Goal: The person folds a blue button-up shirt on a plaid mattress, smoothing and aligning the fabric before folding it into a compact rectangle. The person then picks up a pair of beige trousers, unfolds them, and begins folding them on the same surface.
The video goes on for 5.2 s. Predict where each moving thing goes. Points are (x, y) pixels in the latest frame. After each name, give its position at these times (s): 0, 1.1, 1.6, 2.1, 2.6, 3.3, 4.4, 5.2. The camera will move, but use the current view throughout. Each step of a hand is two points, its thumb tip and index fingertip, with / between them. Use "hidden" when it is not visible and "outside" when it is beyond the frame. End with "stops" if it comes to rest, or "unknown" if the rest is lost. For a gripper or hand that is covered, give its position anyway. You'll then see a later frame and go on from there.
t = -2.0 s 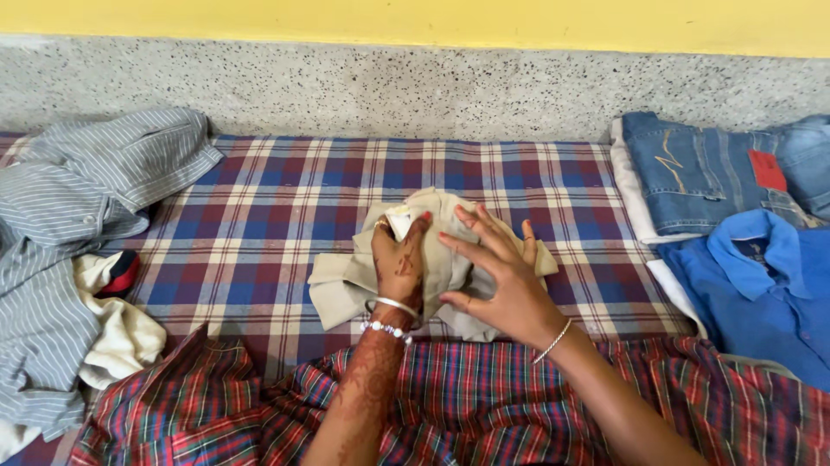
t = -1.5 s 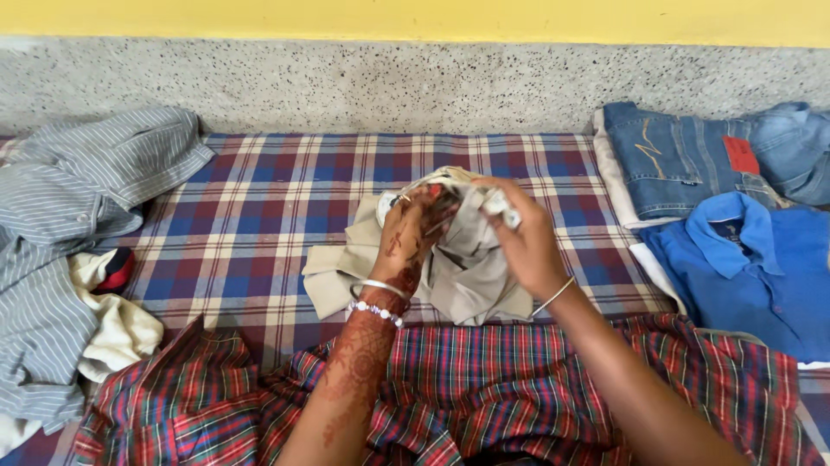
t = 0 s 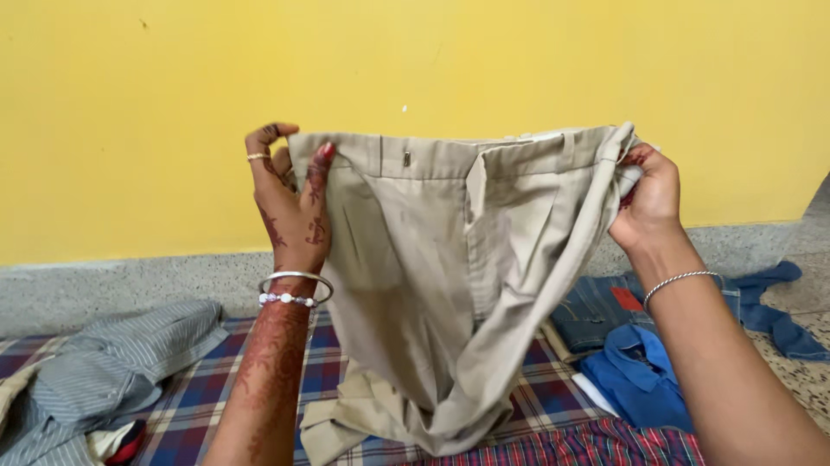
beige trousers: (454, 285) (439, 324) (440, 334) (427, 353) (432, 376) (428, 409) (413, 387) (408, 380)
left hand: (324, 150)/(293, 135) (325, 179)/(309, 166) (335, 213)/(317, 202) (328, 246)/(315, 237) (339, 275)/(312, 284) (344, 351)/(348, 347) (359, 411)/(340, 405) (336, 409)/(353, 438)
right hand: (632, 154)/(628, 156) (553, 209)/(548, 199) (542, 212)/(535, 208) (535, 251)/(533, 247) (532, 270)/(533, 276) (505, 332)/(501, 320) (488, 399)/(497, 381) (517, 353)/(487, 368)

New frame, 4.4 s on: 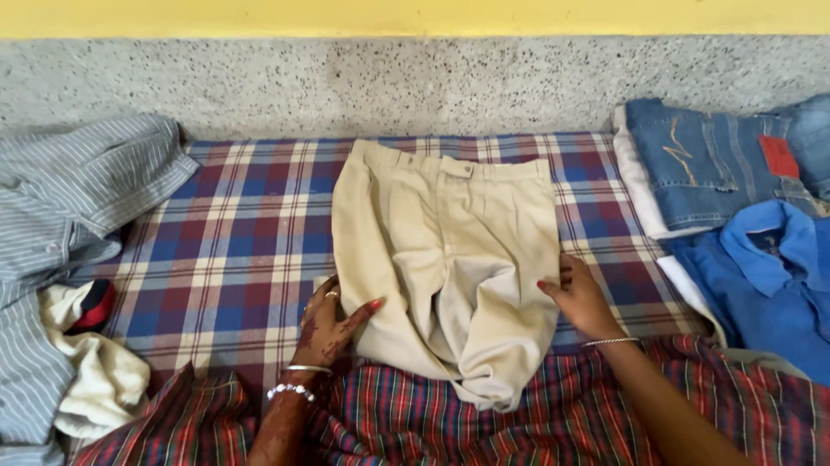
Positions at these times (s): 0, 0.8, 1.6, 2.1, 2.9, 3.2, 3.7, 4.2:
beige trousers: (447, 265) (442, 259) (442, 256) (438, 253) (434, 252) (438, 258) (444, 288) (456, 276)
left hand: (381, 304)/(354, 283) (349, 286)/(370, 312) (374, 310)/(365, 301) (289, 268)/(306, 259) (391, 306)/(388, 289) (338, 278)/(341, 262) (285, 284)/(271, 278) (413, 330)/(364, 271)
right hand: (538, 283)/(550, 257) (603, 243)/(550, 253) (493, 330)/(485, 305) (584, 256)/(582, 239) (487, 310)/(476, 292) (538, 276)/(529, 267) (561, 284)/(587, 241) (550, 317)/(551, 266)

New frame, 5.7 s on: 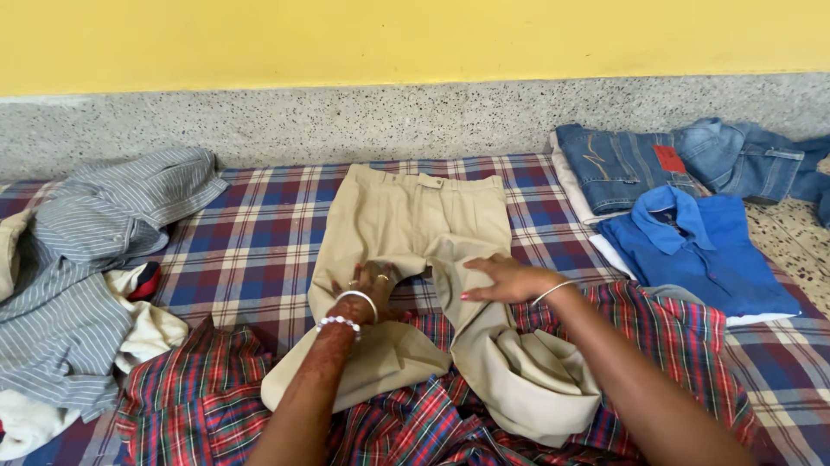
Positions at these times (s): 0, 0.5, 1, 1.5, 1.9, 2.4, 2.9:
beige trousers: (428, 259) (420, 259) (419, 263) (417, 268) (418, 261) (416, 265) (432, 285)
left hand: (408, 319)/(389, 266) (385, 298)/(387, 280) (389, 288)/(387, 284) (338, 271)/(329, 251) (342, 264)/(323, 254) (335, 268)/(322, 254) (322, 323)/(318, 318)
right hand: (468, 300)/(468, 264) (480, 330)/(475, 318) (473, 296)/(471, 293) (500, 262)/(497, 247) (515, 258)/(506, 237) (497, 278)/(514, 233) (553, 284)/(534, 248)

